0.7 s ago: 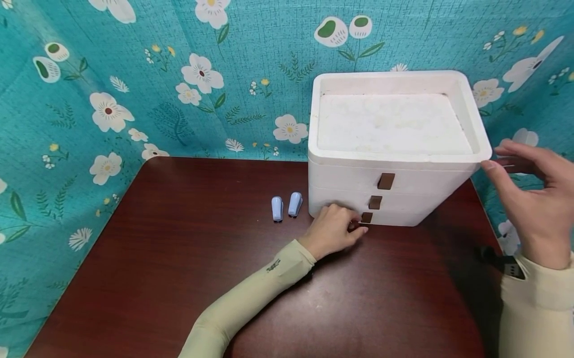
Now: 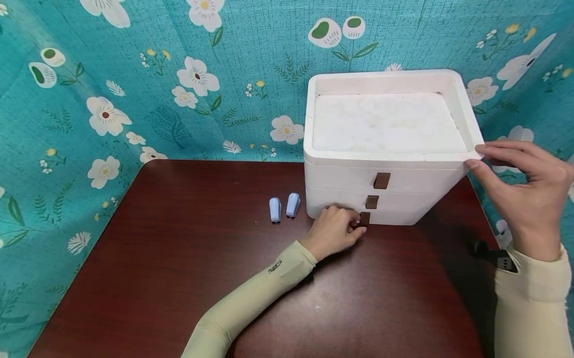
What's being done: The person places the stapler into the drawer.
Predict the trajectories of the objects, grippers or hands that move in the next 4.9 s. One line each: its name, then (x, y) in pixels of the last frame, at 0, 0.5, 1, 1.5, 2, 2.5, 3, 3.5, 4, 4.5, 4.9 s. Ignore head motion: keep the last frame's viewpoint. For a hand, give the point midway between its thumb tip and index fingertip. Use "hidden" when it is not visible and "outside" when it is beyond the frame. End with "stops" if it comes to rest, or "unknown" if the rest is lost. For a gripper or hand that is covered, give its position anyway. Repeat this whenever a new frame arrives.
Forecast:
white plastic drawer with brown pull tab: (364, 215) (364, 215) (365, 215) (367, 219) (368, 227) (368, 227) (370, 237) (371, 256) (373, 268) stops
left hand: (368, 226) (368, 226) (368, 224) (367, 230) (367, 241) (371, 240) (371, 255) (370, 276) (372, 288) (377, 292) (379, 291)

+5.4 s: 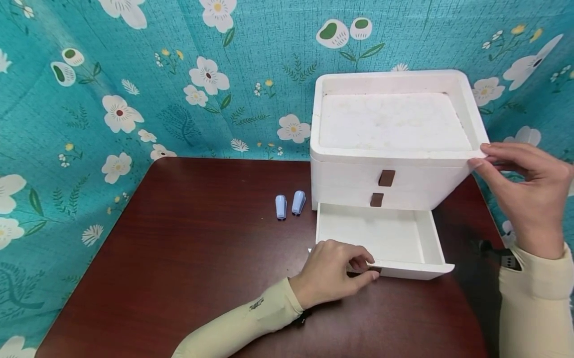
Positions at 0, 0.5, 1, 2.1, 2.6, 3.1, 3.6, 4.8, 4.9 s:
left hand: (380, 271) (365, 247) (346, 225) (289, 186) (284, 186) (282, 190) (284, 194) (288, 200) (287, 199)

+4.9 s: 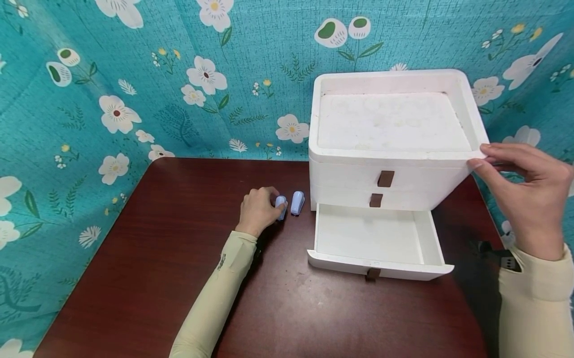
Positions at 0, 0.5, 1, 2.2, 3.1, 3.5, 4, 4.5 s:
small light blue stapler: (281, 207) (278, 206) (279, 200) (315, 205) (368, 216) (377, 216) (390, 218) (398, 220)
left hand: (286, 200) (284, 199) (284, 193) (321, 198) (375, 213) (385, 213) (397, 218) (400, 221)

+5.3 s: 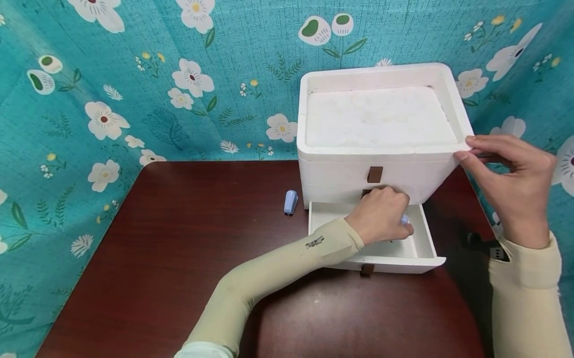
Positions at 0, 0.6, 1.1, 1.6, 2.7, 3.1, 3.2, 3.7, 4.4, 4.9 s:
small light blue stapler: (401, 224) (400, 231) (396, 238) stops
left hand: (407, 222) (409, 227) (405, 226) (405, 227) (414, 223) (406, 216) (402, 214) (384, 207) (337, 193) (304, 181)

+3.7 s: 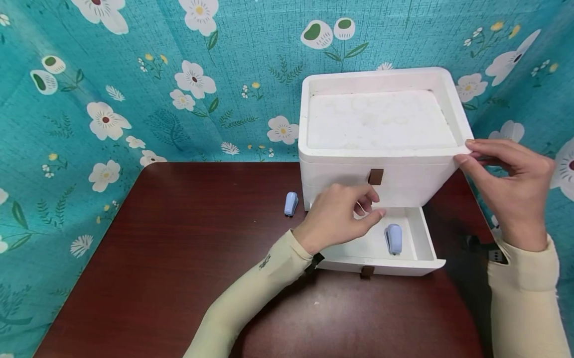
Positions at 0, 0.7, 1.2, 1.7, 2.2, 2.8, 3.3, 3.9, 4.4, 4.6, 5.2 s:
left hand: (384, 209) (339, 195) (305, 183) (294, 182) (293, 187) (295, 190) (296, 193) (297, 196) (296, 196) (294, 194) (291, 191)

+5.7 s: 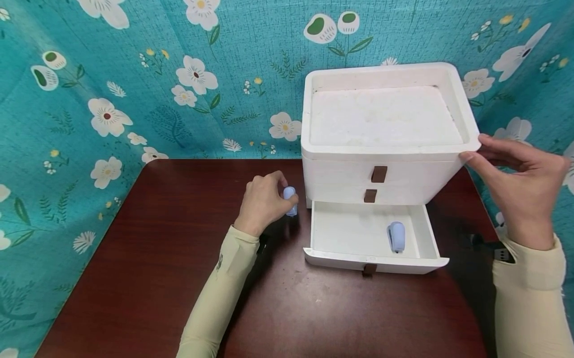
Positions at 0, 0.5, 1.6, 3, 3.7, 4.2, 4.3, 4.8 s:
small light blue stapler: (291, 200) (302, 205) (350, 211) (380, 219) (371, 232) (367, 237) stops
left hand: (295, 192) (306, 197) (355, 203) (387, 213) (383, 224) (379, 227) stops

